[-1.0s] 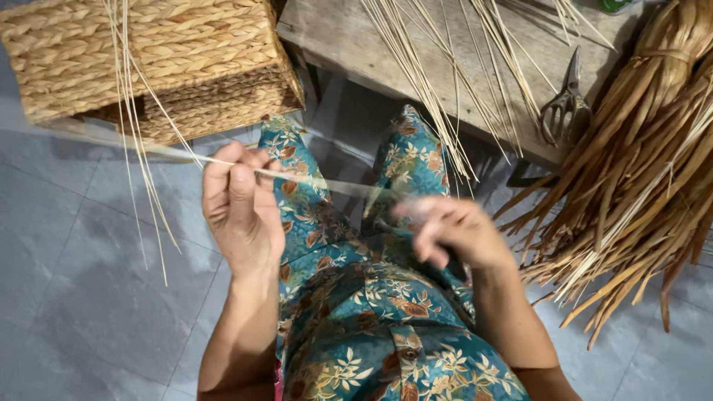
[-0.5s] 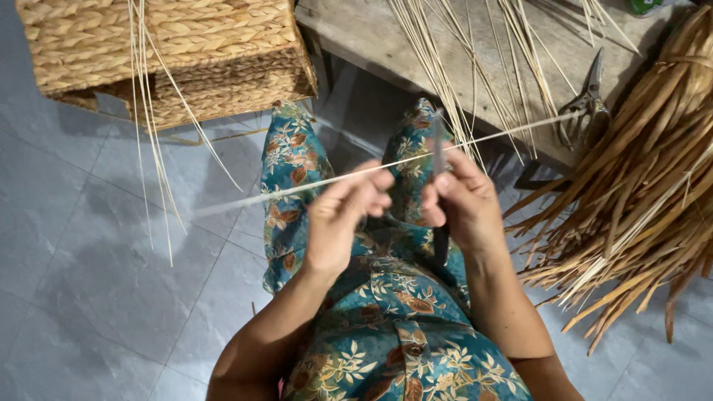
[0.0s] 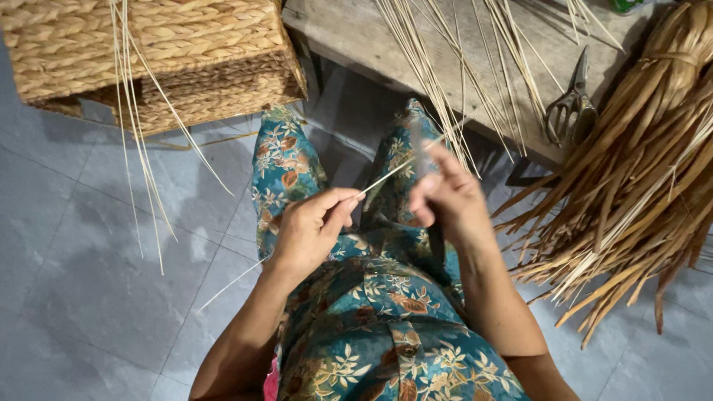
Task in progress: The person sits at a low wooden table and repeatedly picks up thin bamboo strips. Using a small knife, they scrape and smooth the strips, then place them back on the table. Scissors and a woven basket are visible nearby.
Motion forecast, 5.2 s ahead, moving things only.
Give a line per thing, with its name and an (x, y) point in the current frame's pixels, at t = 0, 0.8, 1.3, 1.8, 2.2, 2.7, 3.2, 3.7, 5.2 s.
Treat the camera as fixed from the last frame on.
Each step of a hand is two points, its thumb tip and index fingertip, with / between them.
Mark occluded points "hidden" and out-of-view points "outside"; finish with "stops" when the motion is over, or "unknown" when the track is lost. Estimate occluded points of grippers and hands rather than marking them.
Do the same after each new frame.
small black-handled knife: (424, 180) (512, 172) (402, 193) (501, 182) (406, 200) (494, 183) (415, 187) (456, 146) (502, 61)
thin pale bamboo strip: (334, 209) (320, 219) (344, 207) (313, 216) (342, 207) (319, 205) (231, 88) hidden hidden
left hand: (354, 202)/(359, 192) (311, 224)/(318, 217) (349, 208)/(352, 203) (306, 221)/(313, 218) (338, 211)/(346, 213) (301, 211)/(313, 211) (229, 86)/(235, 74) (348, 115)/(349, 96) (313, 129)/(316, 121)
right hand: (422, 181)/(416, 149) (517, 143)/(516, 125) (400, 190)/(388, 172) (507, 149)/(503, 134) (410, 198)/(399, 170) (496, 156)/(492, 140) (402, 195)/(389, 167) (439, 141)/(435, 138) (494, 68)/(502, 74)

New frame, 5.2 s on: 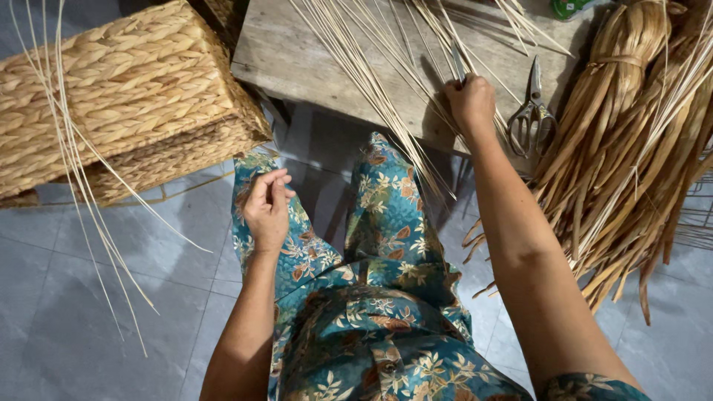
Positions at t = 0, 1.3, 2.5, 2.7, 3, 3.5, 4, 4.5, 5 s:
small black-handled knife: (460, 76) hidden (445, 180) (422, 189) (425, 177) (427, 131) (429, 81) (378, 228) (403, 212)
thin pale bamboo strip: hidden hidden (406, 147) (378, 153) (366, 146) (306, 137) (265, 185) (322, 214) (321, 211)
left hand: (281, 179)/(283, 170) (278, 179)/(281, 170) (318, 177)/(318, 161) (363, 158)/(365, 142) (368, 148)/(373, 138) (307, 151)/(316, 134) (262, 196)/(273, 183) (308, 233)/(316, 221) (302, 240)/(313, 229)
right hand: (454, 84)/(463, 87) (466, 96)/(465, 98) (422, 176)/(421, 175) (398, 192)/(397, 190) (399, 169)/(403, 168) (398, 156)/(405, 156) (418, 91)/(429, 89) (365, 220)/(354, 173) (395, 193)/(386, 154)

